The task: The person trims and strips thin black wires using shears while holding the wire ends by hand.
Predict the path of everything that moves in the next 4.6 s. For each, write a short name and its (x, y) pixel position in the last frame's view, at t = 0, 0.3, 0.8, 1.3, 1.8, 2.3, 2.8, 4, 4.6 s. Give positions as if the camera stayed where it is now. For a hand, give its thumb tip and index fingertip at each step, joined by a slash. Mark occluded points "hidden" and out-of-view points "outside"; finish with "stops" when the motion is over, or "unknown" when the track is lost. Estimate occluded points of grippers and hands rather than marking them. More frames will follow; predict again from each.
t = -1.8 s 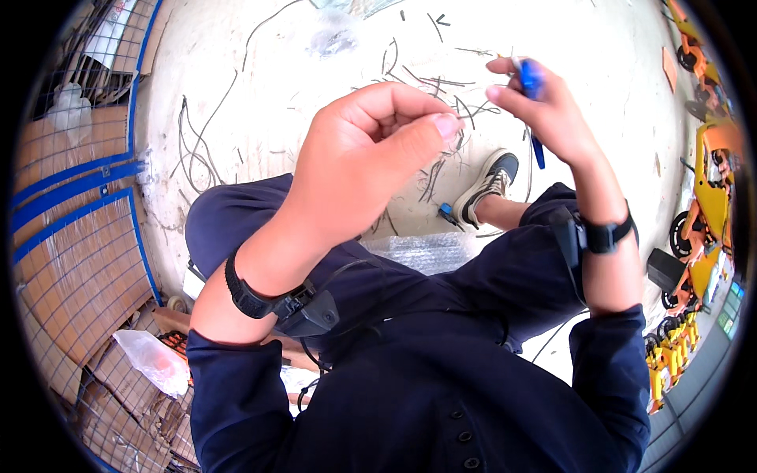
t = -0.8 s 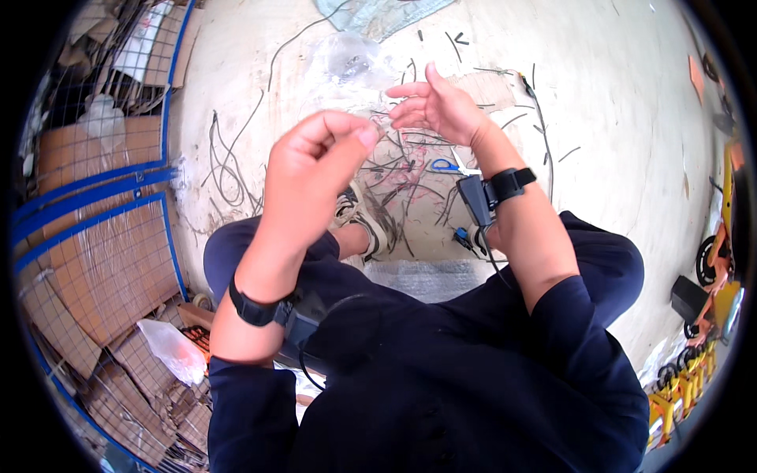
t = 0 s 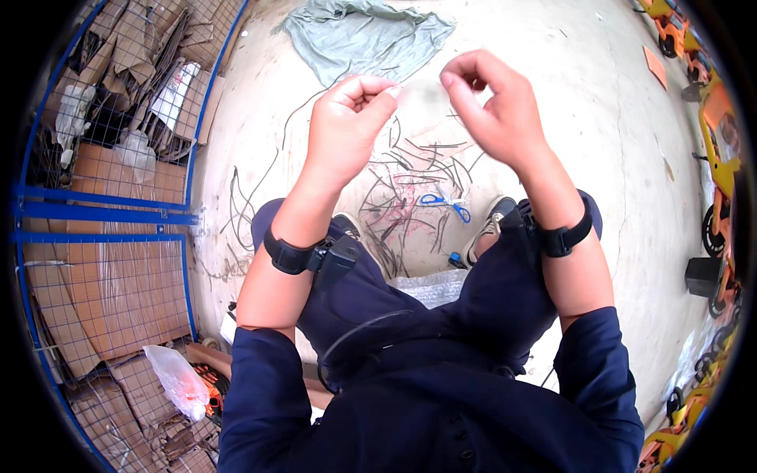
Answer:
thin black wire: (401, 86) (418, 99) (404, 95) (396, 98) (399, 101) (396, 104) stops
left hand: (396, 91)/(398, 89) (407, 104)/(410, 99) (389, 111)/(394, 98) (384, 117)/(388, 105) (385, 114)/(389, 103) (385, 120)/(389, 110) (382, 114)/(386, 107) stops
right hand: (450, 78)/(451, 71) (428, 109)/(426, 107) (408, 102)/(410, 110) (405, 110)/(409, 115) (404, 107)/(406, 116) (406, 116)/(412, 119) (408, 105)/(410, 104) (401, 113)/(406, 105) (400, 110)/(405, 103)

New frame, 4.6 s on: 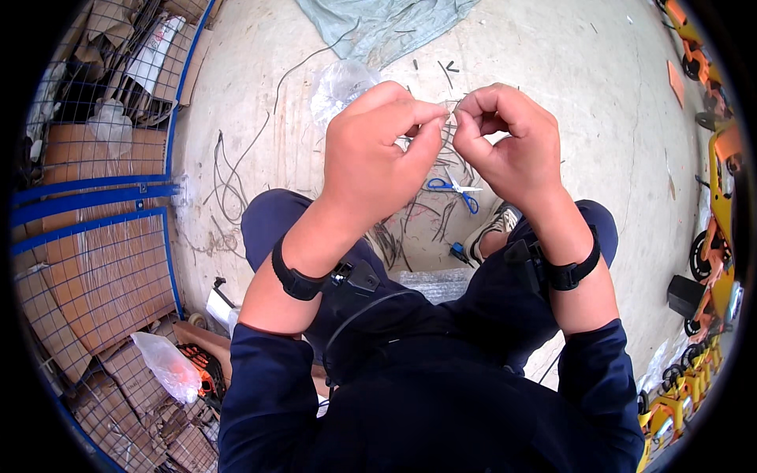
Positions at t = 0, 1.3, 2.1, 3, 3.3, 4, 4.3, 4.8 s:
right hand: (458, 120)/(468, 114) (462, 119)/(464, 116) (464, 120)/(477, 125) (462, 126)/(458, 127) (470, 126)/(469, 136) (468, 128)/(479, 137) (471, 122)/(485, 133) (476, 118)/(488, 127)

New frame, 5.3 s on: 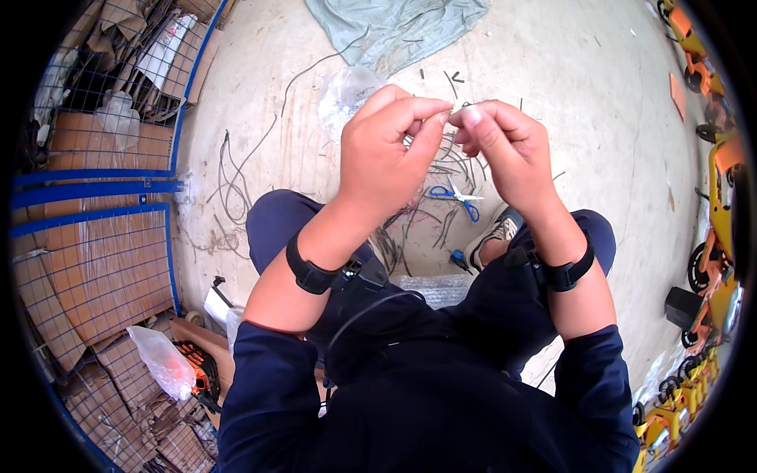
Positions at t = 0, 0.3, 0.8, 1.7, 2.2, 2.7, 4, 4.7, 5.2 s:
thin black wire: (455, 111) (463, 105) (456, 130) (432, 159) (436, 159) (436, 163) (454, 146) (450, 147) (461, 126)
left hand: (437, 122)/(444, 110) (451, 132)/(461, 107) (441, 131)/(444, 123) (363, 137)/(361, 148) (445, 168)/(419, 174) (435, 172)/(412, 178) (446, 165)/(441, 132) (438, 157)/(437, 148) (407, 136)/(408, 139)
right hand: (466, 119)/(458, 123) (468, 108)/(458, 114) (465, 135)/(453, 144) (492, 170)/(486, 184) (446, 161)/(437, 170) (439, 172)/(433, 181) (472, 139)/(461, 160) (474, 140)/(462, 162) (530, 121)/(516, 138)

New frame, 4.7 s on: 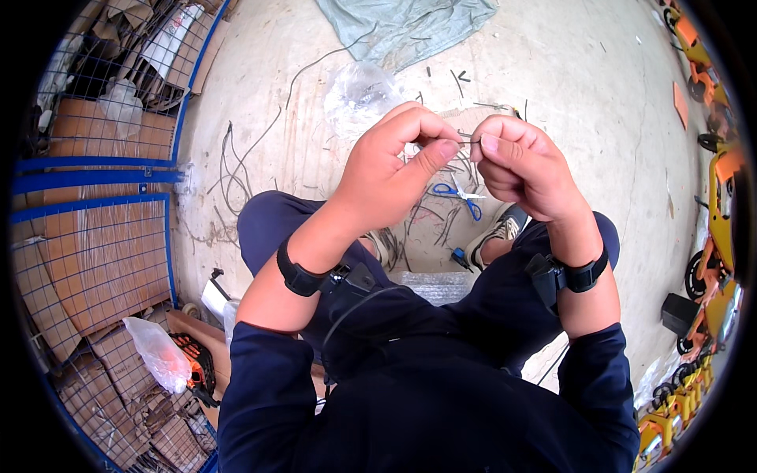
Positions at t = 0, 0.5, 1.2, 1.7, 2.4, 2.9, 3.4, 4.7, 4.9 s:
thin black wire: (466, 141) (476, 121) (456, 154) (461, 175) (465, 185) (476, 150) (465, 158) (458, 180) (465, 186)
left hand: (453, 150)/(452, 141) (422, 129)/(422, 132) (452, 157)/(438, 158) (450, 166)/(441, 182) (436, 165)/(447, 203) (460, 151)/(465, 137) (452, 156)/(450, 159) (448, 167)/(445, 178) (447, 169)/(450, 199)
right hand: (490, 135)/(477, 156) (545, 119)/(531, 134) (464, 164)/(455, 164) (476, 171)/(460, 185) (501, 180)/(479, 205) (501, 147)/(481, 169) (484, 149)/(472, 168) (472, 183)/(457, 191) (486, 185)/(471, 200)

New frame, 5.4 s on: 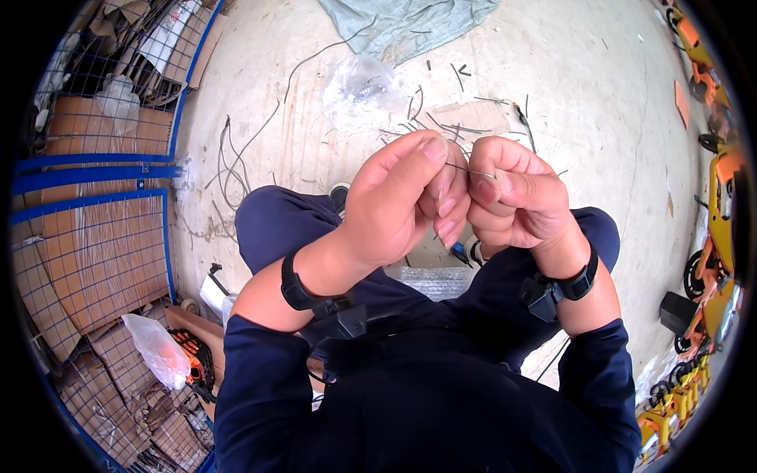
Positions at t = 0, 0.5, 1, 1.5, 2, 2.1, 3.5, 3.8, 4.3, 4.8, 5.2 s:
thin black wire: (466, 169) (477, 139) (473, 152) (470, 159) (488, 123) (499, 110) (465, 181) (470, 188) (461, 186) (457, 171) (452, 166)
left hand: (428, 133)/(431, 186) (464, 164)/(466, 131) (463, 160)/(460, 152) (455, 171)/(453, 166) (405, 122)/(407, 131) (392, 115)/(392, 122) (447, 165)/(437, 223) (446, 170)/(442, 236) (443, 160)/(439, 211) (440, 155)/(435, 182) (468, 171)/(448, 181)
right hand: (507, 171)/(489, 190) (502, 141)/(489, 158) (499, 141)/(488, 168) (480, 156)/(471, 158) (573, 128)/(564, 135) (598, 118)/(594, 124) (489, 169)/(475, 193) (509, 168)/(491, 198) (485, 183)/(479, 209) (467, 179)/(458, 182) (470, 178)/(468, 182)

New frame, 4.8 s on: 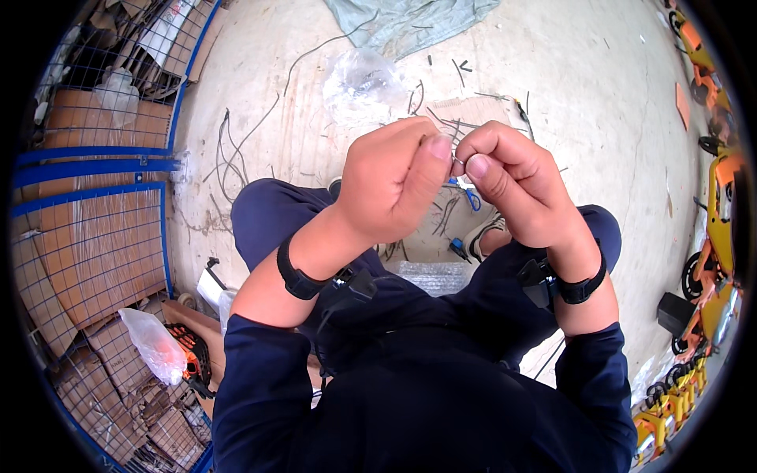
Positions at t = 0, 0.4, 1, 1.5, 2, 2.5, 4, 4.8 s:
thin black wire: (459, 160) (453, 155) (462, 165) (466, 169) (474, 162) (455, 156) (453, 122) (479, 135)
left hand: (442, 142)/(436, 171) (469, 160)/(449, 171) (452, 151)/(449, 190) (443, 142)/(434, 198) (459, 157)/(440, 174) (450, 158)/(432, 176) (445, 124)/(443, 120) (444, 118)/(449, 107)
right hand: (469, 168)/(459, 171) (472, 167)/(469, 172) (486, 162)/(473, 184) (515, 159)/(497, 189) (484, 153)/(467, 175) (463, 163)/(460, 165) (465, 129)/(455, 139) (492, 132)/(480, 146)

